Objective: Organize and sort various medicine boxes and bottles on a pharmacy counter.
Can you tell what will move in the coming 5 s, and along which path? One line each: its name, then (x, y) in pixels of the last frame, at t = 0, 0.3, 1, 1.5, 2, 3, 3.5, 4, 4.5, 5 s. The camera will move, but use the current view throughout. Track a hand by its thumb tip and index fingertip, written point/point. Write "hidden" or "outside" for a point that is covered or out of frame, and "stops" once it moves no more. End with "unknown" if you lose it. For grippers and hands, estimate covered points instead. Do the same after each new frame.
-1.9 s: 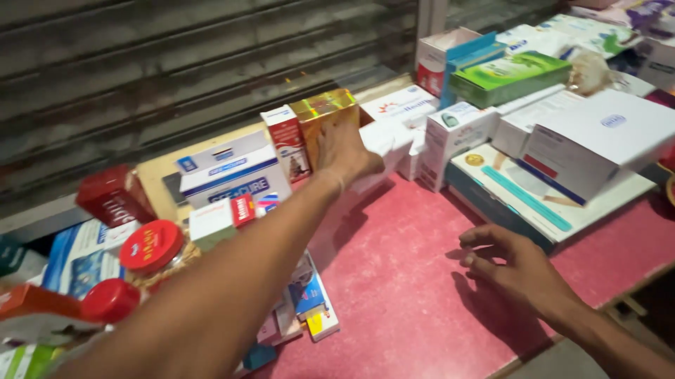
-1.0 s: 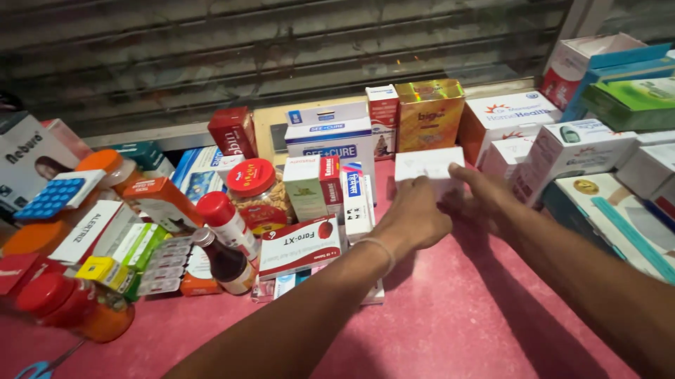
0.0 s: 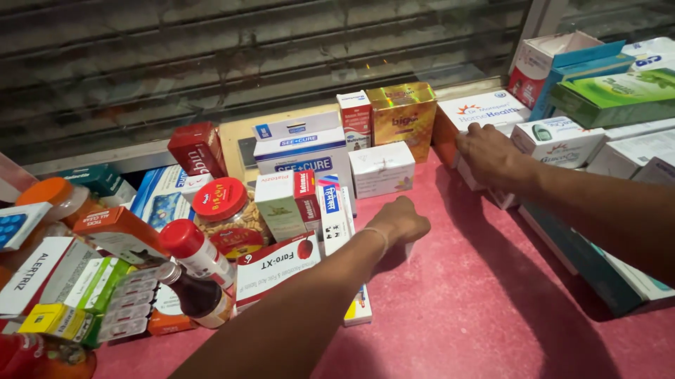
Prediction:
small white box with red handwriting: (471, 173) (465, 171) (415, 201) (381, 193) (383, 183) stops
white glucometer box: (553, 149) (553, 149) (553, 149) (553, 149) (541, 150) (423, 272) (333, 234) (360, 246) (376, 264) (362, 287)
white and orange HomeHealth box: (480, 118) (480, 118) (480, 118) (480, 118) (480, 118) (480, 118) (480, 118) (480, 118) (480, 118) (463, 132)
left hand: (419, 223)/(406, 214) (432, 234)/(424, 236) (438, 267)/(423, 258) (440, 279)/(429, 261) (455, 301)/(437, 291) (400, 274)/(389, 261) (405, 253)/(396, 243) (404, 245)/(402, 236) (409, 239)/(405, 228) (411, 215)/(402, 221)
right hand: (472, 164)/(467, 150) (475, 162)/(460, 144) (443, 214)/(421, 172) (404, 201)/(395, 176) (474, 176)/(456, 129) (453, 269)/(463, 275) (385, 292)/(411, 257) (549, 247)/(580, 207) (538, 213)/(551, 178) (445, 141)/(465, 120)

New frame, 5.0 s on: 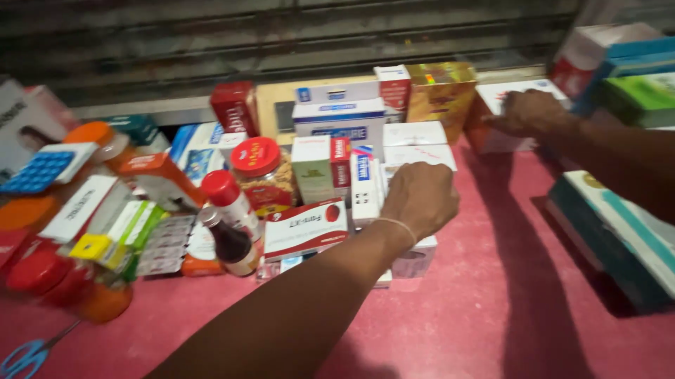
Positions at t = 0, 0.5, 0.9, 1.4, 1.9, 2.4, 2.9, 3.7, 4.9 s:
white glucometer box: (411, 240) (422, 230) (421, 222) (421, 222) (418, 235) (421, 238) stops
white and orange HomeHealth box: (512, 116) (517, 111) (521, 107) (517, 102) stops
flat green box: (643, 99) (643, 99) (643, 99) (643, 99) (643, 99) (645, 74) (545, 148) (483, 177) (468, 155)
left hand: (451, 189)/(440, 195) (456, 184)/(443, 196) (459, 184)/(445, 194) (461, 186)/(447, 196) (459, 186)/(446, 193) (460, 184)/(448, 191) (459, 185)/(446, 190) (462, 188)/(448, 189) (465, 186)/(451, 189)
right hand: (487, 125)/(511, 106) (500, 127)/(502, 115) (487, 125)/(499, 96) (475, 118)/(482, 103) (541, 115)/(562, 78) (631, 110)/(657, 73) (552, 187)/(571, 148) (465, 224)/(483, 207) (561, 195)/(582, 161)

